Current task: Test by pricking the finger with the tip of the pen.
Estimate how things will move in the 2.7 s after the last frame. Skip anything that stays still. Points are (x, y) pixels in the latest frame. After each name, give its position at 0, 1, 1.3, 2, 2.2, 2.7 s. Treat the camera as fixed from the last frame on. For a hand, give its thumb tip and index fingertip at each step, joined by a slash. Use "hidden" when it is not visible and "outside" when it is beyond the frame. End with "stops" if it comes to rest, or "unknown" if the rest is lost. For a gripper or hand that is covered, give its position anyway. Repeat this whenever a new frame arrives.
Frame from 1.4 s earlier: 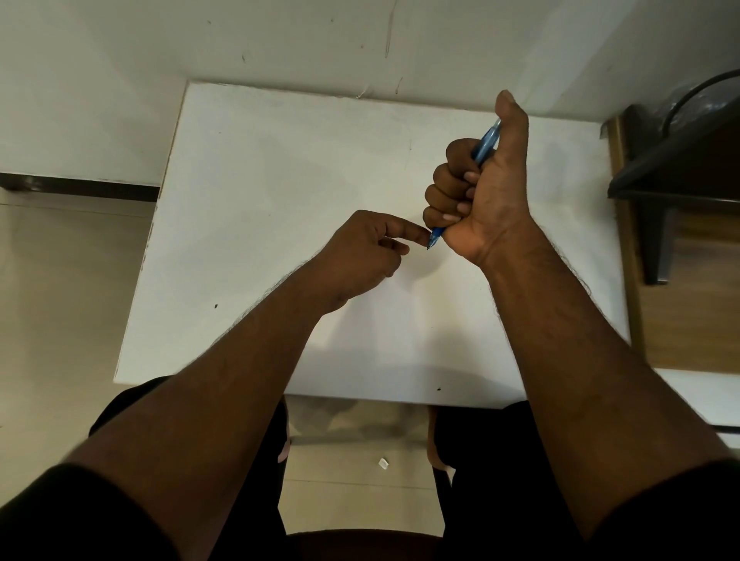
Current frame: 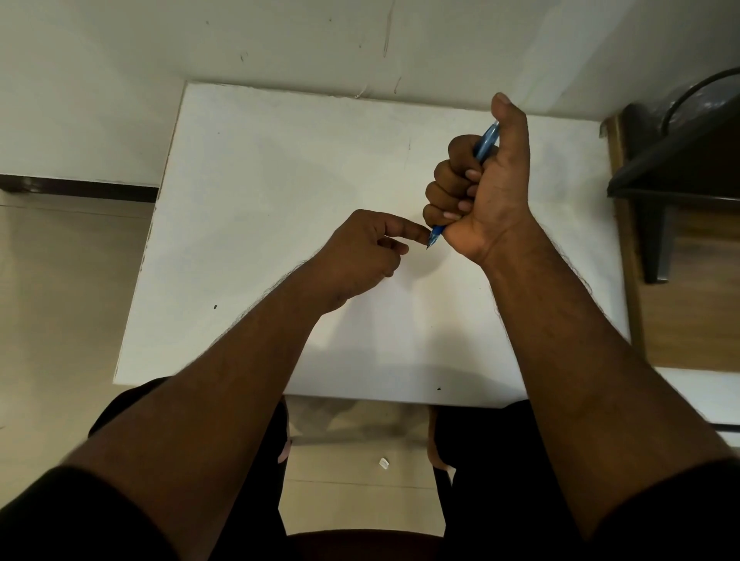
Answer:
blue pen: (465, 183) (468, 183) (473, 182) (419, 211) (414, 230) (420, 246)
left hand: (387, 264)/(430, 239) (390, 265)/(433, 238) (391, 263)/(433, 238) (340, 219)/(361, 206) (329, 232)/(349, 212) (333, 238)/(346, 210)
right hand: (490, 106)/(478, 180) (500, 107)/(480, 182) (515, 104)/(487, 179) (412, 177)/(419, 184) (399, 200)/(419, 189) (398, 215)/(428, 204)

